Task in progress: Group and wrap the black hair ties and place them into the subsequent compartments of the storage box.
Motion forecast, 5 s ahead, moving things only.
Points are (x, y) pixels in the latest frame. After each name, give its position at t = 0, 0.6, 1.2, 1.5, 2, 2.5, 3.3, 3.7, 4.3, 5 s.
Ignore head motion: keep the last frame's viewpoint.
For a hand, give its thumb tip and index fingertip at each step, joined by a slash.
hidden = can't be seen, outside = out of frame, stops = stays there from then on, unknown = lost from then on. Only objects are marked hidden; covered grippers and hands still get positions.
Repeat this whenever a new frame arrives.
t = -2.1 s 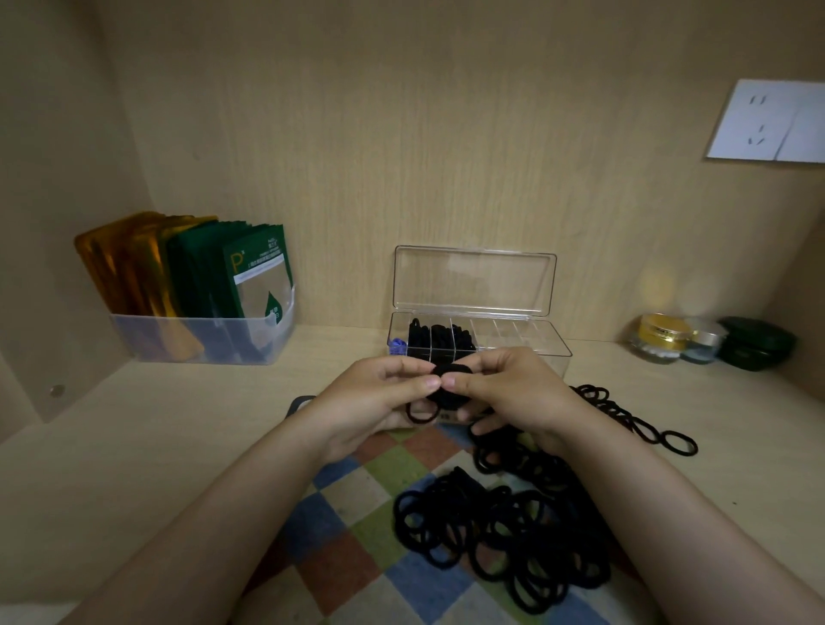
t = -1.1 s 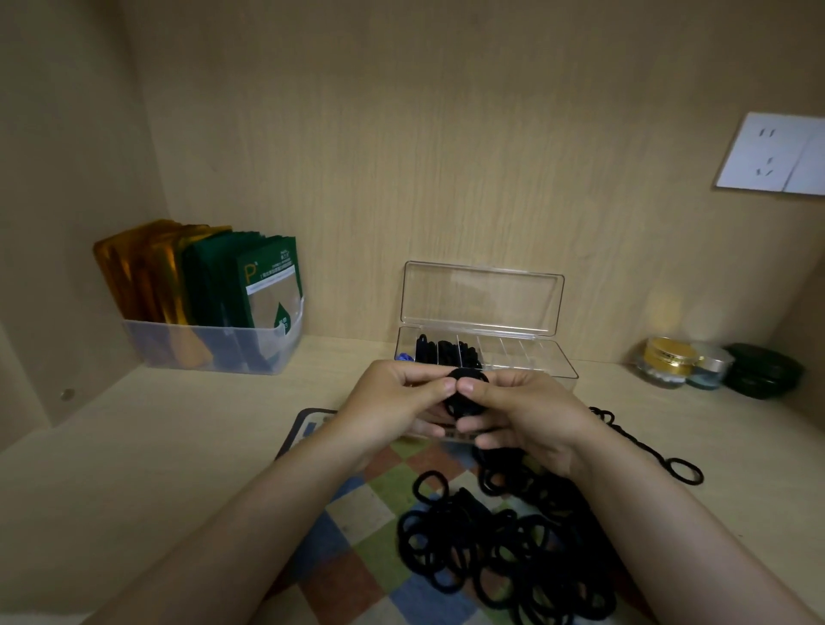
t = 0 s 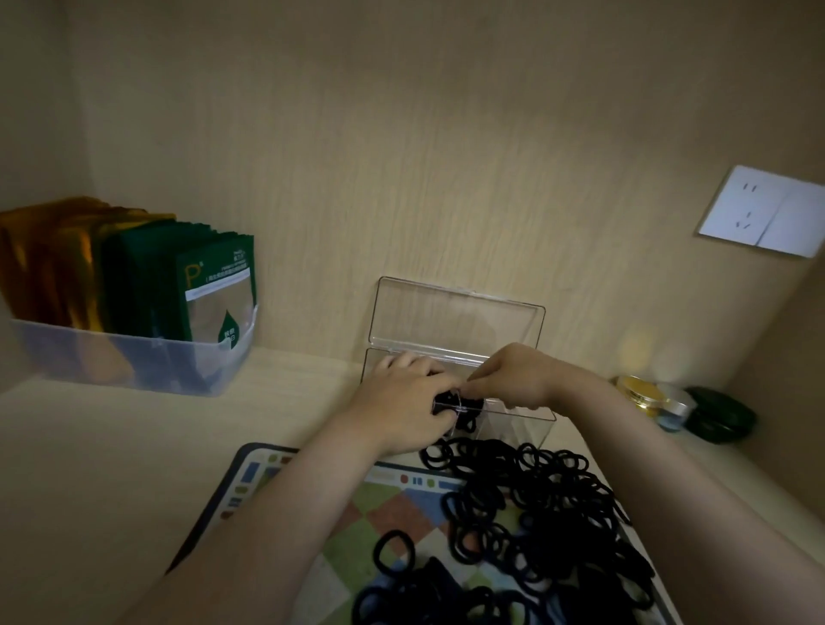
bunch of black hair ties: hidden hidden hidden hidden (429, 563) (432, 480) (413, 607) (384, 519) (436, 462) (414, 460)
single black hair tie: (394, 553) (394, 553) (394, 554) (392, 536) hidden hidden hidden hidden hidden hidden
left hand: (459, 404)/(468, 373) (466, 396)/(476, 365) (413, 540)/(429, 526) (395, 526)/(406, 524) (396, 598)/(398, 573) (431, 465)/(430, 477) outside/(394, 592) (390, 517)/(388, 523) (436, 454)/(443, 463) (411, 441)/(417, 451)
right hand: (463, 390)/(466, 397) (493, 397)/(471, 379) (458, 505)/(430, 506) (455, 530)/(416, 536) (433, 555)/(418, 558) (427, 485)/(432, 485) (453, 623)/(411, 600) (430, 593)/(421, 576) (434, 460)/(429, 476) (432, 470)/(440, 456)

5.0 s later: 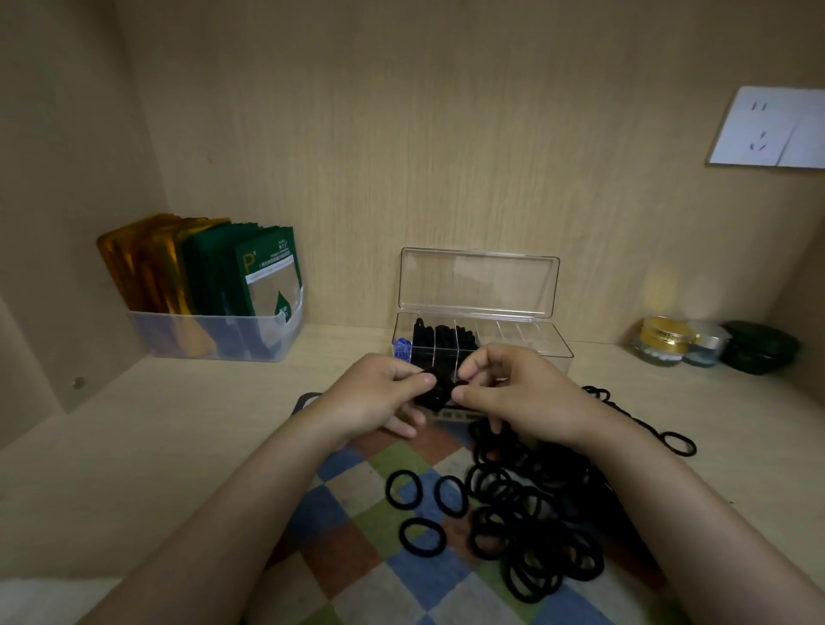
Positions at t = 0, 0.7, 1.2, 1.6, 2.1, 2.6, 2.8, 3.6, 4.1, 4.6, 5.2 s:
bunch of black hair ties: (438, 389) (422, 386) (439, 399) (452, 387) (458, 386) (500, 362) (513, 329) (486, 348) stops
left hand: (435, 376)/(442, 386) (423, 375)/(427, 384) (439, 380)/(444, 395) (446, 364)/(455, 383) (452, 383)/(466, 386) (494, 360)/(489, 357) (502, 311)/(500, 314) (469, 324)/(483, 311) (472, 327)/(481, 310) (481, 321)/(491, 308) (475, 411)/(496, 396)
right hand: (451, 393)/(459, 383) (415, 527)/(397, 497) (438, 404)/(437, 415) (462, 378)/(463, 386) (455, 383)/(457, 366) (497, 354)/(490, 365) (507, 325)/(514, 334) (490, 333)/(500, 335) (493, 337)/(485, 346) (519, 327)/(497, 325) (526, 426)/(503, 409)

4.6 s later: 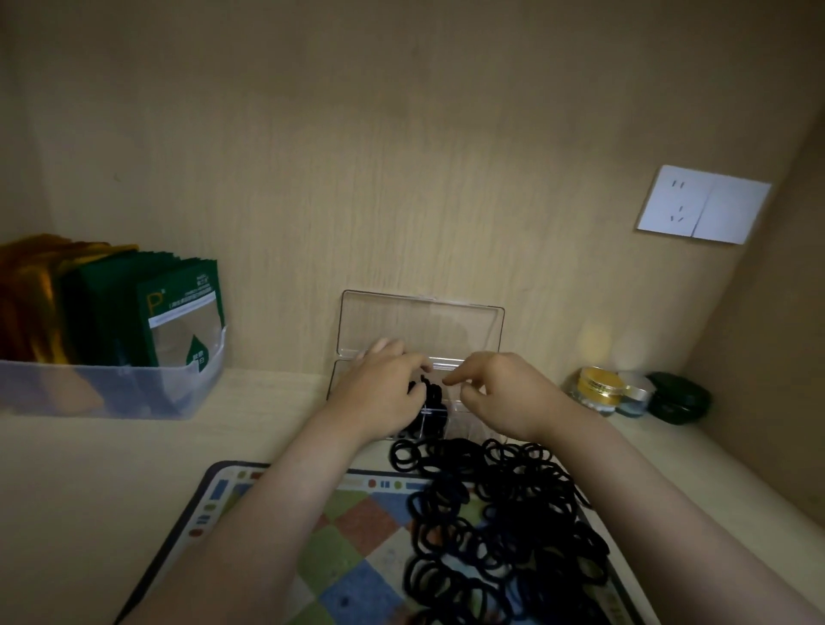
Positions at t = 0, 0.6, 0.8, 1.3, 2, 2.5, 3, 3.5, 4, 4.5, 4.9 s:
bunch of black hair ties: hidden (443, 479) (437, 488) (427, 448) (437, 439) (429, 471) (384, 471) (386, 462) (377, 454) (371, 436) (358, 439)
left hand: (425, 376)/(436, 361) (416, 480)/(439, 460) (417, 478)/(425, 471) (410, 433)/(422, 439) (439, 458)/(442, 456) (427, 468)/(437, 458) (382, 470)/(398, 454) (379, 461)/(394, 452) (373, 446)/(384, 450) (379, 427)/(396, 421) (362, 436)/(377, 429)
right hand: (464, 385)/(442, 380) (471, 500)/(446, 479) (452, 516)/(433, 487) (439, 449)/(462, 472) (445, 452)/(440, 470) (437, 449)/(439, 457) (433, 499)/(424, 479) (416, 454)/(403, 456) (417, 452)/(406, 460) (426, 476)/(412, 486) (398, 452)/(372, 445)

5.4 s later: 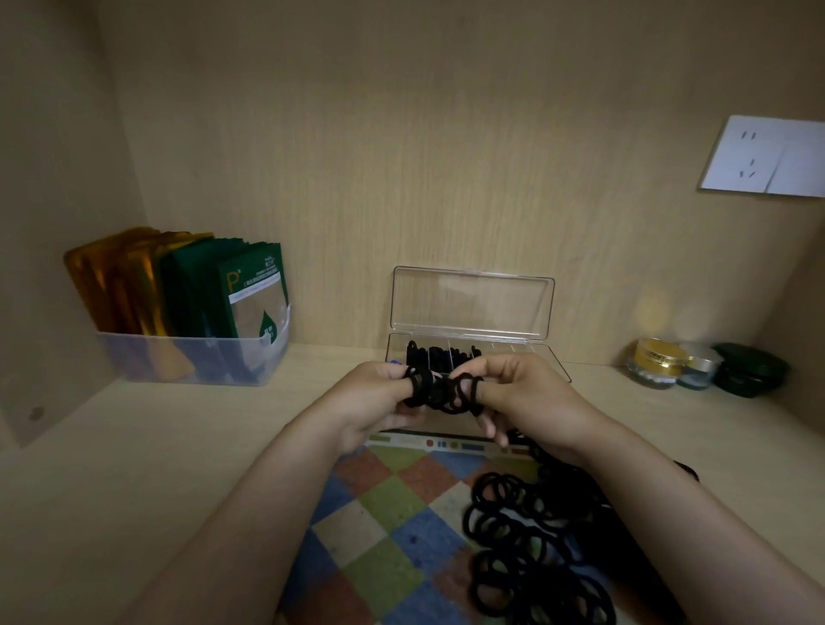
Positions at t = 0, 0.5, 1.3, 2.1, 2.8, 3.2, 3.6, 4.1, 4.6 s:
bunch of black hair ties: (441, 392) (458, 392) (463, 406) (479, 401) (473, 405) (483, 397) (508, 343) (481, 357) (487, 365)
left hand: (429, 387)/(441, 387) (445, 375)/(451, 379) (454, 392)/(476, 384) (430, 436)/(429, 427) (473, 387)/(476, 397) (476, 387)/(477, 379) (464, 315)/(477, 316) (460, 344)/(474, 330) (478, 351)/(483, 339)
right hand: (459, 389)/(447, 386) (476, 399)/(476, 408) (460, 381)/(451, 403) (473, 397)/(468, 402) (465, 396)/(462, 398) (481, 390)/(473, 399) (498, 331)/(504, 340) (476, 348)/(493, 358) (510, 342)/(486, 339)

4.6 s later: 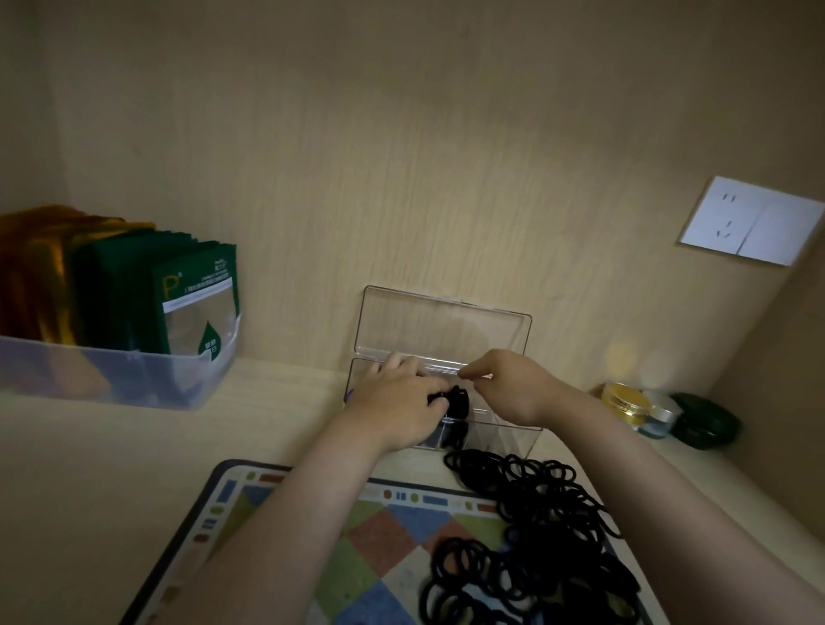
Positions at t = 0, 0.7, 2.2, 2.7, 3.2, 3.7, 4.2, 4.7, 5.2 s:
bunch of black hair ties: hidden hidden (462, 566) (441, 551) (446, 493) (432, 576) (446, 542) (452, 498) (454, 487)
left hand: (448, 390)/(455, 374) (446, 402)/(458, 387) (457, 602)/(454, 525) (420, 545)/(418, 543) (402, 473)/(407, 497) (397, 569)/(434, 570) (412, 540)/(418, 536) (433, 482)/(441, 466) (461, 480)/(466, 468)
right hand: (483, 382)/(457, 374) (471, 412)/(448, 419) outside/(434, 533) (480, 571)/(439, 530) (479, 507)/(465, 508) (458, 574)/(446, 560) (490, 529)/(456, 510) (472, 500)/(469, 503) (448, 482)/(454, 479)

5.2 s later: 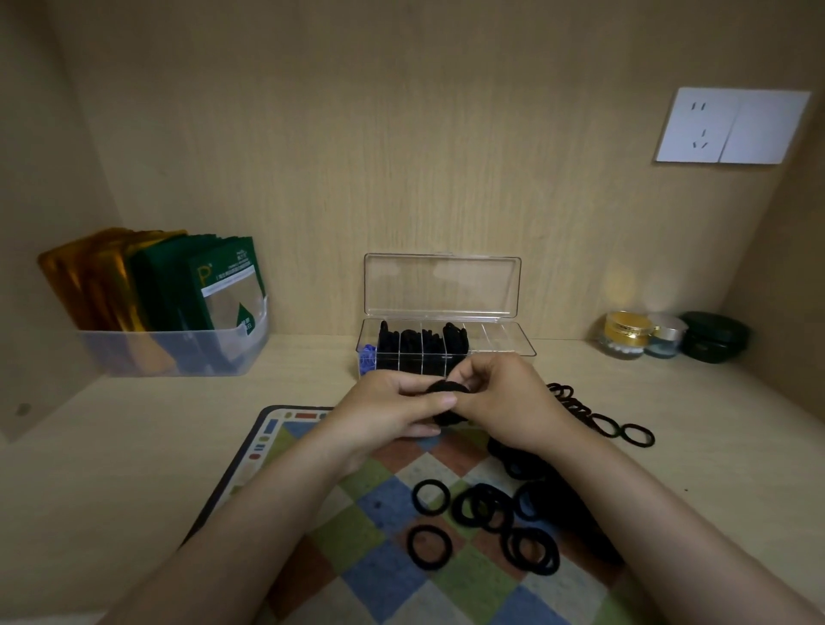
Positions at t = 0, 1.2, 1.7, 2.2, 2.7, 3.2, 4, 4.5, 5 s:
bunch of black hair ties: (447, 401) (422, 411) (422, 410) (447, 408) (448, 398) (450, 389) (492, 324) (481, 354) (477, 357)
left hand: (450, 392)/(458, 386) (419, 403)/(435, 386) (420, 399)/(435, 382) (442, 400)/(451, 384) (454, 390)/(456, 375) (444, 384)/(451, 369) (450, 308)/(461, 296) (460, 337)/(465, 315) (468, 343)/(473, 321)
right hand: (443, 398)/(447, 395) (419, 537)/(397, 522) (473, 505)/(442, 487) (453, 399)/(447, 396) (452, 386)/(448, 386) (443, 372)/(440, 374) (488, 315)/(503, 329) (484, 348)/(487, 347) (485, 335)/(467, 337)

